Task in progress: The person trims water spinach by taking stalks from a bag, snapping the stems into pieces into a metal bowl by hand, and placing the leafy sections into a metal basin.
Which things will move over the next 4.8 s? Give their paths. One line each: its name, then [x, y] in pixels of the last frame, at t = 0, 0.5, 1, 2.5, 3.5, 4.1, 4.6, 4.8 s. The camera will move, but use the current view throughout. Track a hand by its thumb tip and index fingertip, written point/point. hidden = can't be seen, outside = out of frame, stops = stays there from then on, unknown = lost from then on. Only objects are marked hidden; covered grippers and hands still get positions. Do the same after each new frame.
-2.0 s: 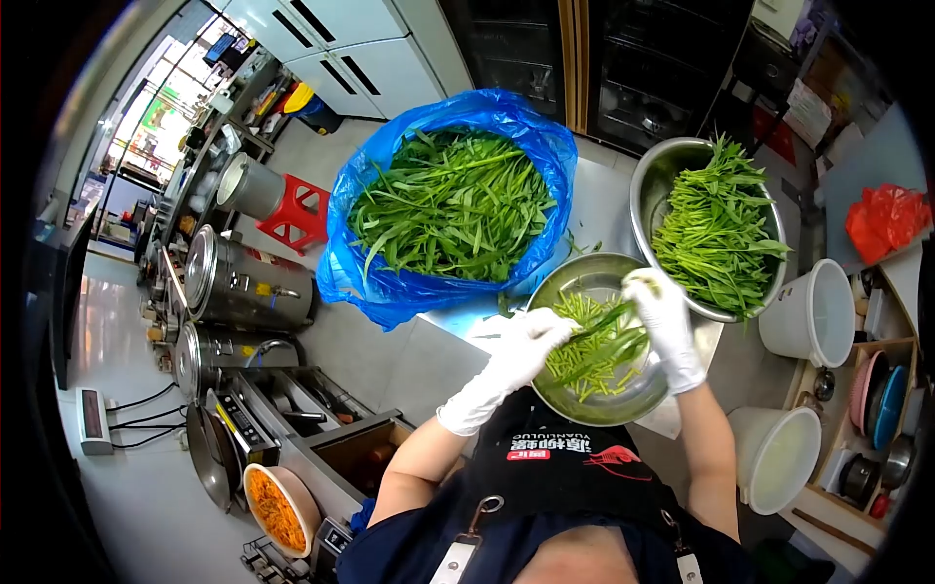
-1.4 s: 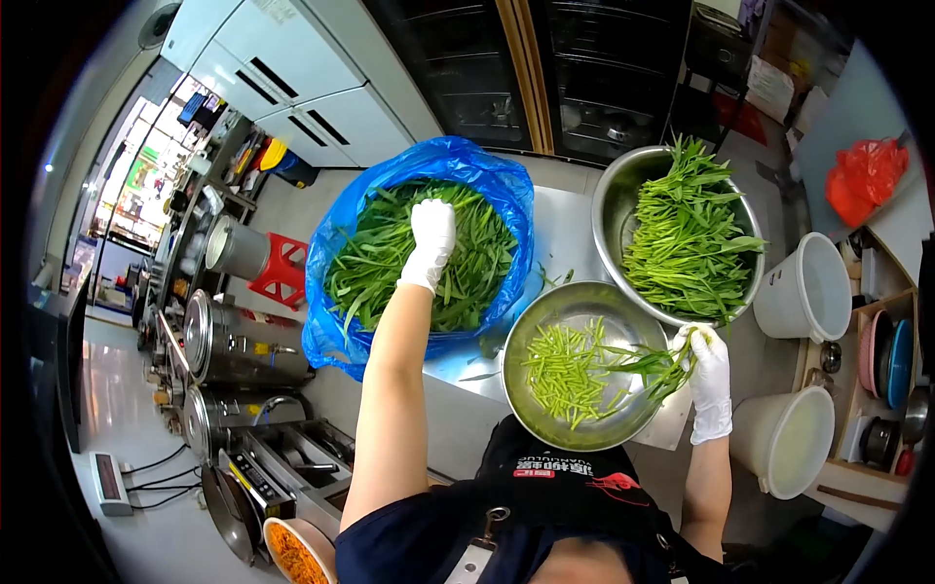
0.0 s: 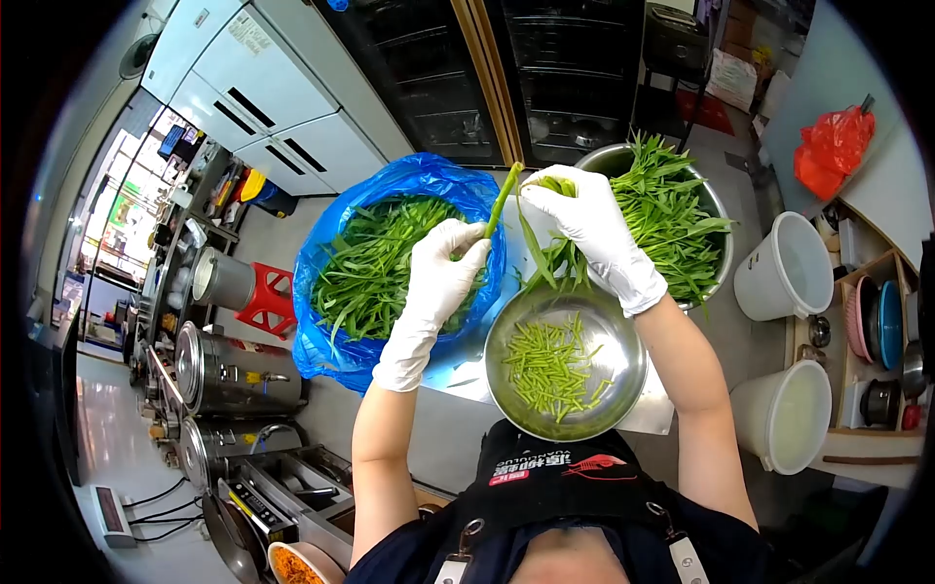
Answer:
small bunch of leafy water spinach tops: [558, 251] [555, 252] [559, 256] [514, 301] [619, 282] [577, 314] [640, 327] [642, 350]
single water spinach stalk: [498, 207] [501, 218] [501, 226] [441, 230] [530, 287] [524, 340] hidden hidden
left hand: [487, 246]/[484, 232] [483, 251]/[482, 237] [478, 253]/[480, 239] [427, 216]/[432, 210] [479, 308]/[482, 296] [510, 341]/[505, 360] [486, 311]/[482, 305] [441, 241]/[426, 231]
right hand: [526, 191]/[521, 192] [525, 196]/[526, 194] [532, 204]/[534, 197] [483, 265]/[485, 259] [613, 237]/[607, 235] [522, 345]/[516, 329] [664, 279]/[653, 278] [676, 303]/[664, 302]

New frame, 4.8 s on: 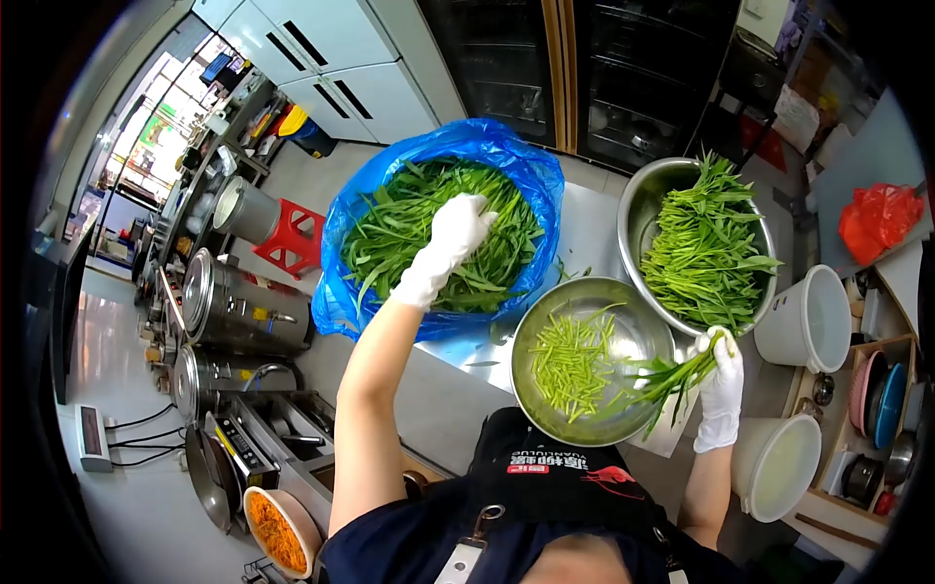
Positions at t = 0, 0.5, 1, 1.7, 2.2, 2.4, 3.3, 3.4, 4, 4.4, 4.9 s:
small bunch of leafy water spinach tops: [678, 375] [648, 373] [553, 252] [564, 248] [539, 224] [546, 192] [504, 219] [510, 223] [545, 250] [571, 270] [635, 357]
large bundle of water spinach: hidden [468, 230] [473, 229] [484, 213] [479, 181] [472, 159] [439, 174] [428, 164] [431, 227] [446, 231] [446, 231]
left hand: [496, 216]/[481, 202] [496, 207]/[469, 181] [489, 207]/[475, 185] [480, 204]/[480, 157] [488, 164]/[488, 119] [494, 124]/[487, 68] [423, 149]/[413, 126] [408, 133]/[398, 115] [401, 279]/[417, 275] [354, 249]/[350, 241] [368, 217]/[367, 214]
right hand: [721, 337]/[709, 333] [671, 309]/[656, 313] [532, 190]/[537, 197] [555, 182]/[545, 183] [493, 156]/[501, 163] [492, 107]/[499, 116] [458, 180]/[467, 136] [441, 157]/[440, 125] [447, 250]/[428, 218] [557, 224]/[553, 221] [649, 302]/[643, 297]

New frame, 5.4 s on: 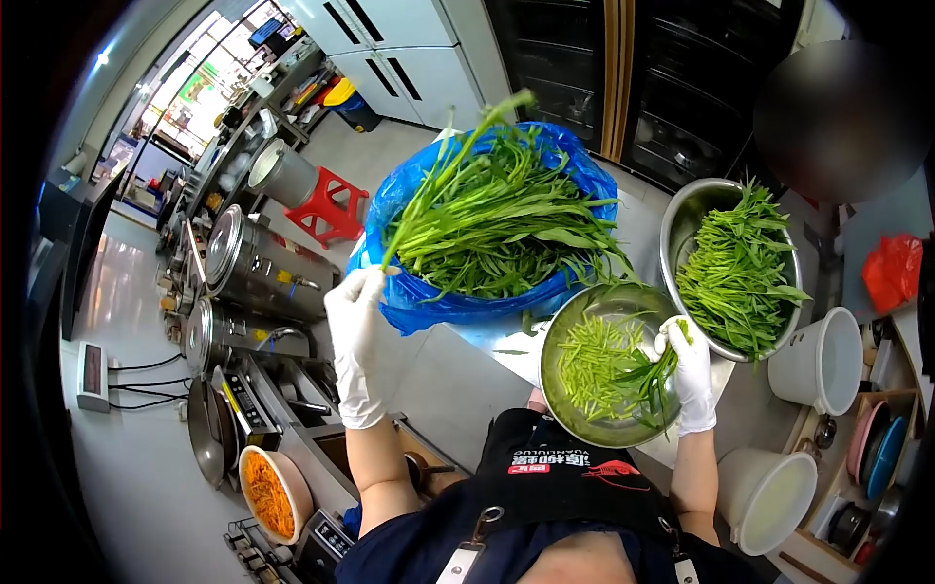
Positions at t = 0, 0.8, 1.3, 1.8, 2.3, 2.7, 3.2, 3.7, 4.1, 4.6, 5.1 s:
small bunch of leafy water spinach tops: [653, 375] [631, 390] [570, 354] [561, 302] [547, 361] [569, 371] [642, 319] [643, 297] [632, 318] [641, 342] [696, 318]
long leafy water spinach stalk: [441, 175] [436, 238] [472, 245] [500, 252] [488, 247] [503, 243] [539, 278] [570, 311] [567, 321] [571, 329] [580, 303]
left hand: [381, 273]/[392, 275] [426, 326]/[440, 318] [464, 342]/[471, 331] [485, 345]/[486, 331] [487, 336]/[495, 324] [484, 327]/[484, 318] [473, 357]/[472, 343] [468, 367]/[472, 354] [464, 349]/[466, 335] [471, 340]/[477, 326] [473, 333]/[479, 320]
right hand: [669, 325]/[663, 331] [617, 342]/[613, 343] [548, 345]/[547, 333] [495, 349]/[482, 325] [528, 322]/[526, 325] [553, 334]/[550, 334] [630, 286]/[630, 285] [632, 289]/[624, 272] [636, 313]/[630, 304] [627, 344]/[632, 332] [696, 281]/[690, 280]

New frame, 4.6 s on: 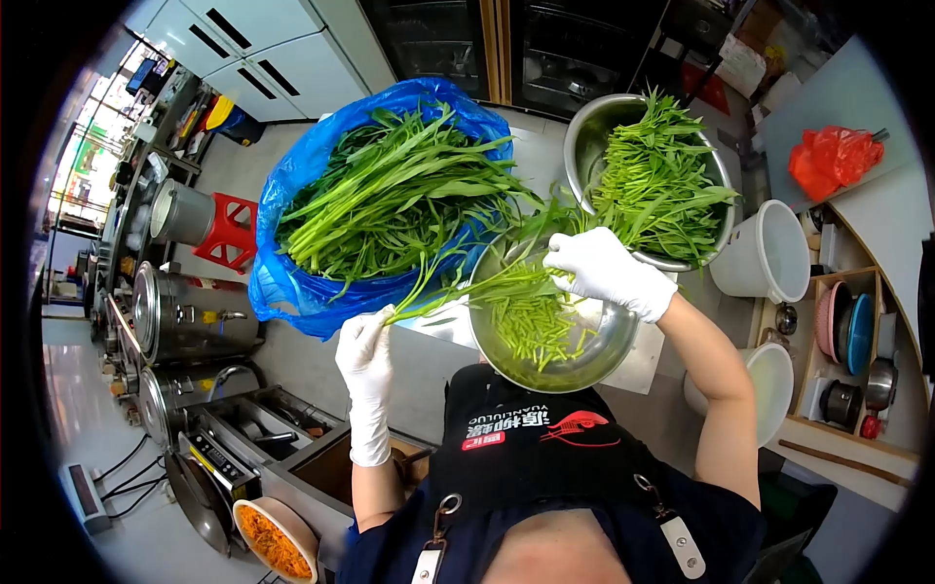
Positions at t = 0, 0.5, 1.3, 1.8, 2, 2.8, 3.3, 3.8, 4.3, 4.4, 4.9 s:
small bunch of leafy water spinach tops: [570, 277] [624, 238] [585, 230] [591, 225] [588, 230] [562, 248] [545, 304] [729, 218] [682, 175] [684, 173] hidden
long leafy water spinach stalk: [489, 283] [492, 253] [501, 269] [504, 273] [504, 275] [499, 290] [521, 298] hidden hidden hidden hidden
left hand: [388, 325]/[388, 309] [388, 318]/[389, 302] [435, 322]/[438, 306] [437, 317]/[440, 307] [444, 320]/[450, 313] [471, 311]/[474, 297] [492, 308]/[504, 304] [539, 326]/[538, 315] [538, 330]/[534, 301] [527, 329]/[522, 299] [417, 288]/[411, 276]
right hand: [556, 283]/[557, 269] [615, 198]/[608, 200] [527, 274]/[513, 254] [529, 286]/[513, 258] [530, 284]/[520, 257] [503, 306]/[493, 289] [519, 303]/[517, 292] [766, 180]/[754, 175] [640, 149]/[638, 146] [623, 157]/[624, 152] [639, 148]/[649, 114]

